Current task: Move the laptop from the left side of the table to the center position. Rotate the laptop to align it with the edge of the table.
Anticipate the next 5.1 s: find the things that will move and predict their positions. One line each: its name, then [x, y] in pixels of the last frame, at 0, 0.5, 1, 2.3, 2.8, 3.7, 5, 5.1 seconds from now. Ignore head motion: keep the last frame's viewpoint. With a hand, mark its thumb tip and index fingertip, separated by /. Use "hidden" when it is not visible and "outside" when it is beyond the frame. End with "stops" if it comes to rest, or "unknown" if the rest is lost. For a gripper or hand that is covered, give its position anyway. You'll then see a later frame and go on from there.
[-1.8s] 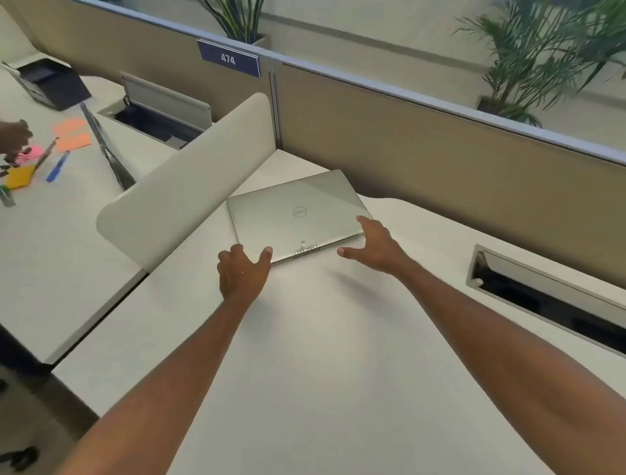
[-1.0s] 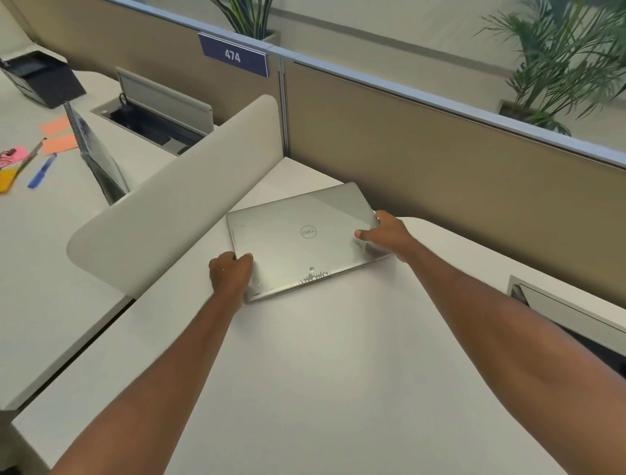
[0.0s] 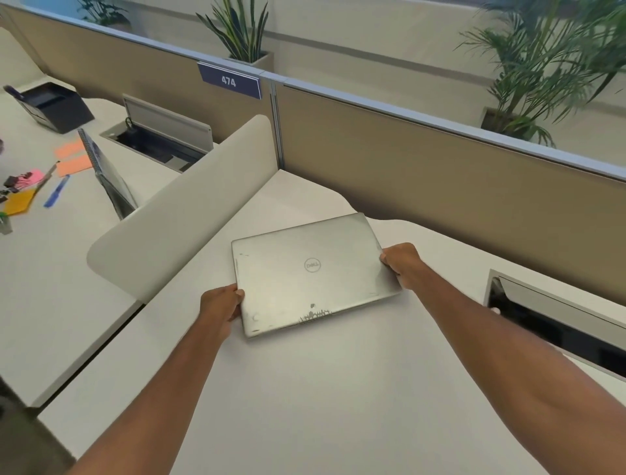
silver Dell laptop: [312, 266] [328, 293] [363, 325] outside outside outside stops
left hand: [243, 297]/[243, 288] [251, 327]/[251, 316] [276, 354]/[276, 339] [426, 442]/[439, 431] [459, 460]/[470, 449] [465, 447]/[470, 446] [598, 457]/[576, 424] [591, 453]/[572, 424]
right hand: [384, 262]/[383, 260] [406, 287]/[403, 283] [452, 325]/[448, 321] outside outside outside outside outside

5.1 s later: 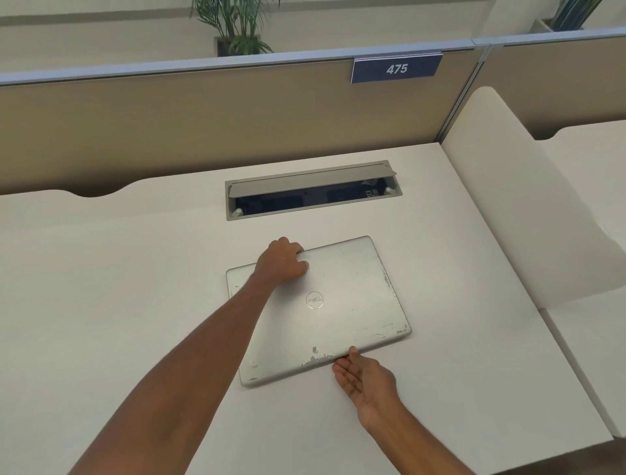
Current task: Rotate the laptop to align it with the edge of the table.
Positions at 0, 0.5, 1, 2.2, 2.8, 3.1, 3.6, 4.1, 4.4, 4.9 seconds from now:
left hand: [304, 263]/[299, 253] [273, 280]/[265, 279] [256, 303]/[249, 303] [266, 297]/[258, 274] [276, 264]/[276, 244] [272, 263]/[273, 245] [255, 267]/[257, 253] [237, 288]/[237, 286] [234, 302]/[232, 298] [238, 335]/[235, 343]
right hand: [346, 352]/[341, 358] [358, 332]/[356, 342] [361, 299]/[362, 317] [347, 333]/[363, 345] [334, 397]/[329, 409] [338, 385]/[333, 406] [366, 371]/[361, 393] [389, 326]/[390, 348] [391, 302]/[395, 324] [394, 279]/[397, 298]

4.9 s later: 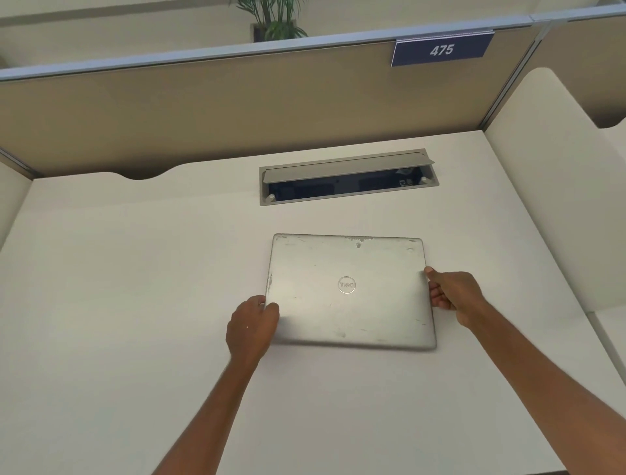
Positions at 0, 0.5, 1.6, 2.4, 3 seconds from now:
left hand: [270, 315]/[266, 322] [270, 331]/[274, 329] [289, 366]/[270, 321] stops
right hand: [426, 271]/[428, 291] [423, 262]/[426, 279] [413, 358]/[424, 288] stops

